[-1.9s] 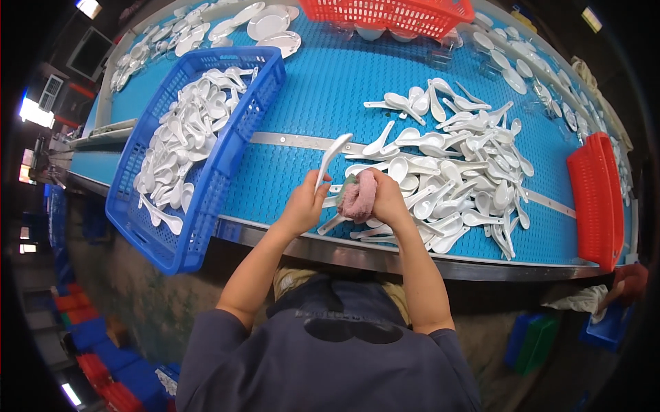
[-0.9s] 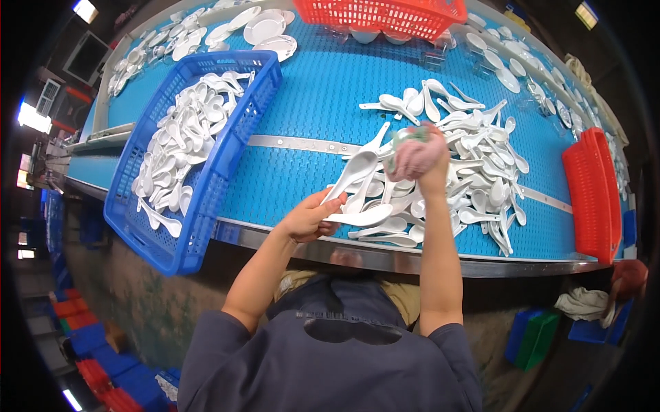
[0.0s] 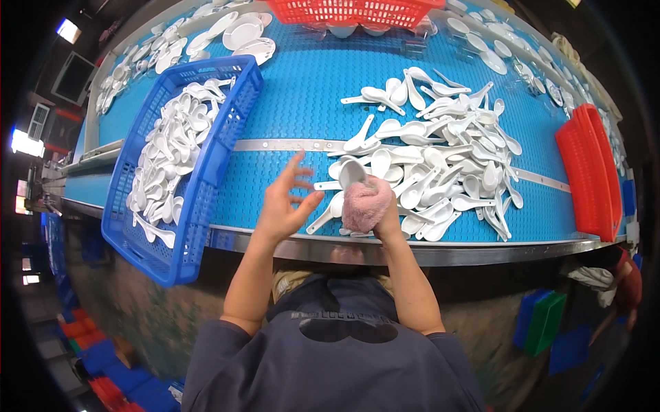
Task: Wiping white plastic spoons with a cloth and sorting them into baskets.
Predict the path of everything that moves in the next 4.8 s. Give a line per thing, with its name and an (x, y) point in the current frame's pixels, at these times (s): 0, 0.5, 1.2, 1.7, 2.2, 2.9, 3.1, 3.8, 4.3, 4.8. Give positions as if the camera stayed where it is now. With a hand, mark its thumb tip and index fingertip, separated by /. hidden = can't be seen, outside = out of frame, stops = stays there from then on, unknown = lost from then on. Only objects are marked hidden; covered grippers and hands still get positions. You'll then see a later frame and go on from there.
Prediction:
pink and green cloth: (365, 205) (305, 221) (440, 234) (437, 236) (348, 225) (437, 235) (426, 235) (437, 228) (383, 200) (352, 187)
pair of white plastic spoons: (352, 177) (294, 197) hidden hidden hidden hidden hidden hidden hidden hidden
pair of white plastic spoons: hidden hidden (340, 177) (327, 177) (343, 170) hidden hidden hidden hidden hidden
pair of white plastic spoons: hidden hidden hidden hidden (370, 135) (370, 135) (382, 128) (336, 159) (304, 180) (322, 195)
left hand: (328, 199)/(322, 169) (286, 175)/(284, 165) (298, 165)/(285, 146) (325, 168)/(321, 163) (335, 178)/(326, 164) (324, 124)/(309, 109) (389, 135)/(365, 123) (328, 167)/(322, 152) (312, 175)/(302, 144) (335, 204)/(346, 171)
right hand: (349, 196)/(355, 187) (294, 220)/(304, 207) (449, 218)/(449, 210) (441, 222)/(447, 213) (355, 217)/(352, 202) (431, 229)/(447, 218) (425, 228)/(438, 216) (440, 218)/(445, 208) (380, 197)/(388, 176) (355, 178)/(358, 150)

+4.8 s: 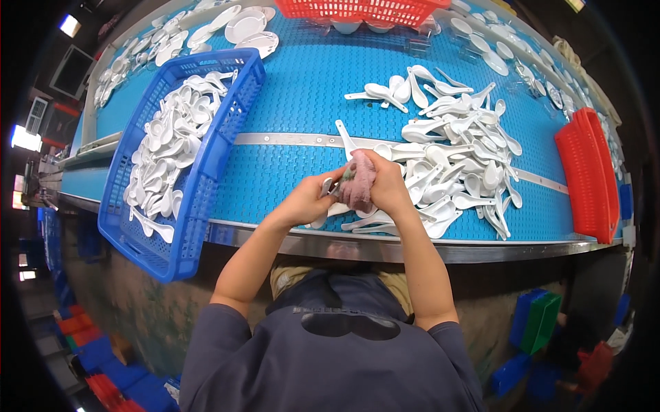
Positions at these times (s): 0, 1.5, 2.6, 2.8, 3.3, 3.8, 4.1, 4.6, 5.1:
pink and green cloth: (357, 183) (419, 246) (423, 182) (414, 176) (385, 158) (470, 157) (417, 173) (416, 202) (450, 217)
pair of white plastic spoons: (350, 184) (350, 184) (343, 176) (344, 184) (306, 178) hidden hidden hidden hidden
pile of white plastic spoons: (438, 157) (438, 157) (438, 157) (438, 157) (438, 157) (440, 163) (434, 160) (418, 159) (418, 159)
left hand: (339, 200)/(350, 167) (356, 190)/(338, 166) (337, 195)/(327, 190) (339, 203)/(335, 193) (290, 196)/(291, 188) (316, 200)/(307, 162) (378, 219)/(388, 183) (320, 205)/(323, 195) (350, 168)/(346, 151)
right hand: (360, 174)/(363, 146) (425, 233)/(428, 228) (429, 175)/(448, 150) (420, 167)/(436, 140) (398, 153)/(403, 135) (478, 152)/(482, 137) (425, 174)/(428, 151) (420, 205)/(424, 191) (447, 215)/(463, 206)

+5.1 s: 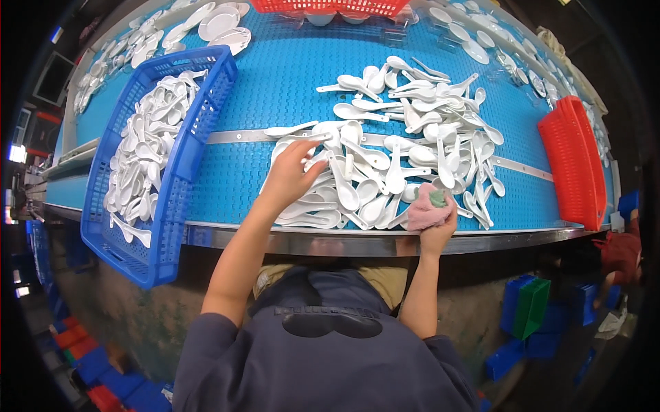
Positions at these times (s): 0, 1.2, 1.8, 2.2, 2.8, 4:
pink and green cloth: (429, 208) (411, 217) (413, 214) (412, 215) (413, 213) (373, 191)
pair of white plastic spoons: hidden (326, 157) (292, 168) (131, 137) hidden hidden
white plastic spoons: hidden hidden (322, 148) (322, 148) (344, 119) (350, 173)
left hand: (322, 162)/(319, 145) (323, 157)/(334, 153) (297, 156)/(297, 154) (132, 129)/(117, 133) (340, 127)/(345, 117) (335, 159)/(353, 165)
right hand: (426, 206)/(442, 196) (408, 216)/(424, 205) (410, 215)/(427, 204) (406, 214)/(427, 203) (409, 214)/(426, 203) (389, 176)/(388, 170)

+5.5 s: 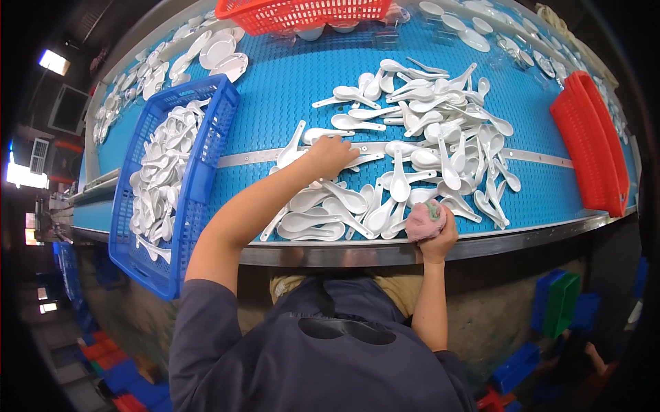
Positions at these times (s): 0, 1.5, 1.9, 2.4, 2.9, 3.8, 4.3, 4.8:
pink and green cloth: (425, 220) (426, 220) (422, 220) (422, 218) (322, 219) (297, 195) (260, 128) (247, 173)
pair of white plastic spoons: (356, 124) (356, 124) (345, 124) (284, 158) (189, 185) hidden hidden hidden
left hand: (336, 165)/(349, 157) (312, 126)/(319, 114) (326, 135)/(330, 129) (290, 140)/(295, 138) (178, 175)/(183, 171) (309, 216)/(328, 209) (288, 134)/(283, 135) (281, 109)/(275, 105)
right hand: (422, 216)/(440, 204) (422, 214)/(440, 204) (416, 216)/(436, 203) (427, 208)/(437, 191) (325, 207)/(325, 200) (354, 194)/(320, 144) (244, 118)/(252, 120) (267, 83)/(271, 96)

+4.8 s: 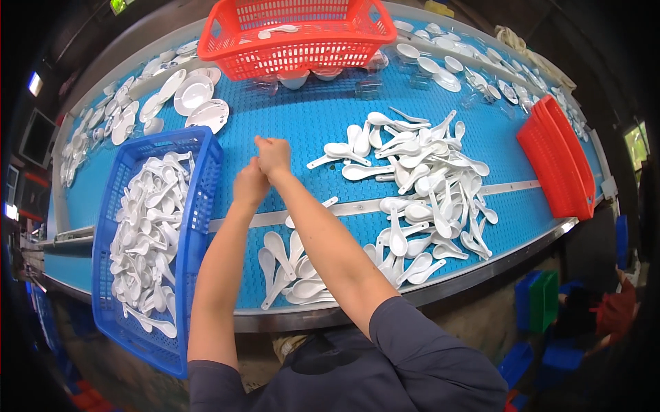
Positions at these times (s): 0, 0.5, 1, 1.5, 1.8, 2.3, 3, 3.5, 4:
pink and green cloth: (249, 244) (239, 279) (251, 292) (254, 293) (259, 288) (255, 289) (240, 302) (396, 279) (430, 261)
white plastic spoon: hidden (427, 128) (414, 115) (398, 86) (294, 149) (291, 195) (321, 239) (317, 235) (296, 237)
left hand: (271, 169)/(263, 164) (253, 283)/(239, 271) (259, 294)/(237, 287) (259, 294)/(241, 290) (260, 290)/(244, 285) (259, 291)/(241, 287) (262, 300)/(248, 300) (337, 255)/(315, 240) (291, 250)/(286, 245)
right hand: (256, 141)/(261, 156) (418, 127)/(412, 120) (416, 126)/(415, 126) (409, 97)/(398, 105) (314, 154)/(307, 146) (310, 205)/(300, 198) (343, 255)/(346, 245) (408, 289)/(403, 266) (434, 262)/(424, 246)

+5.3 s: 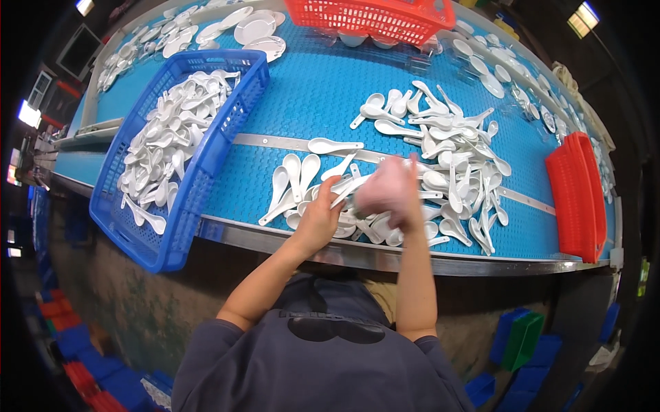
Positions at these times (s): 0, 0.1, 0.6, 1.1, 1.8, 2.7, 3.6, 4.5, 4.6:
pink and green cloth: (385, 192) (362, 200) (355, 199) (372, 176) (422, 179) (395, 205) (338, 203) (308, 107) (262, 81)
white plastic spoon: (349, 188) (344, 190) (342, 202) (342, 193) (222, 135) hidden hidden hidden hidden
pair of white plastic spoons: (277, 196) (277, 196) (277, 196) (277, 196) (277, 196) (269, 190) (314, 208) hidden hidden
left hand: (341, 204)/(338, 179) (337, 203)/(334, 180) (336, 216)/(342, 196) (337, 207)/(332, 176) (204, 159)/(197, 144) (273, 202)/(260, 192) (322, 223)/(320, 197) (142, 241)/(118, 238) (142, 245)/(120, 240)
right hand: (380, 188)/(400, 154) (357, 202)/(389, 165) (353, 199)/(368, 155) (368, 192)/(378, 142) (424, 179)/(428, 159) (394, 202)/(399, 185) (342, 192)/(341, 170) (323, 77)/(305, 76) (271, 40)/(257, 48)

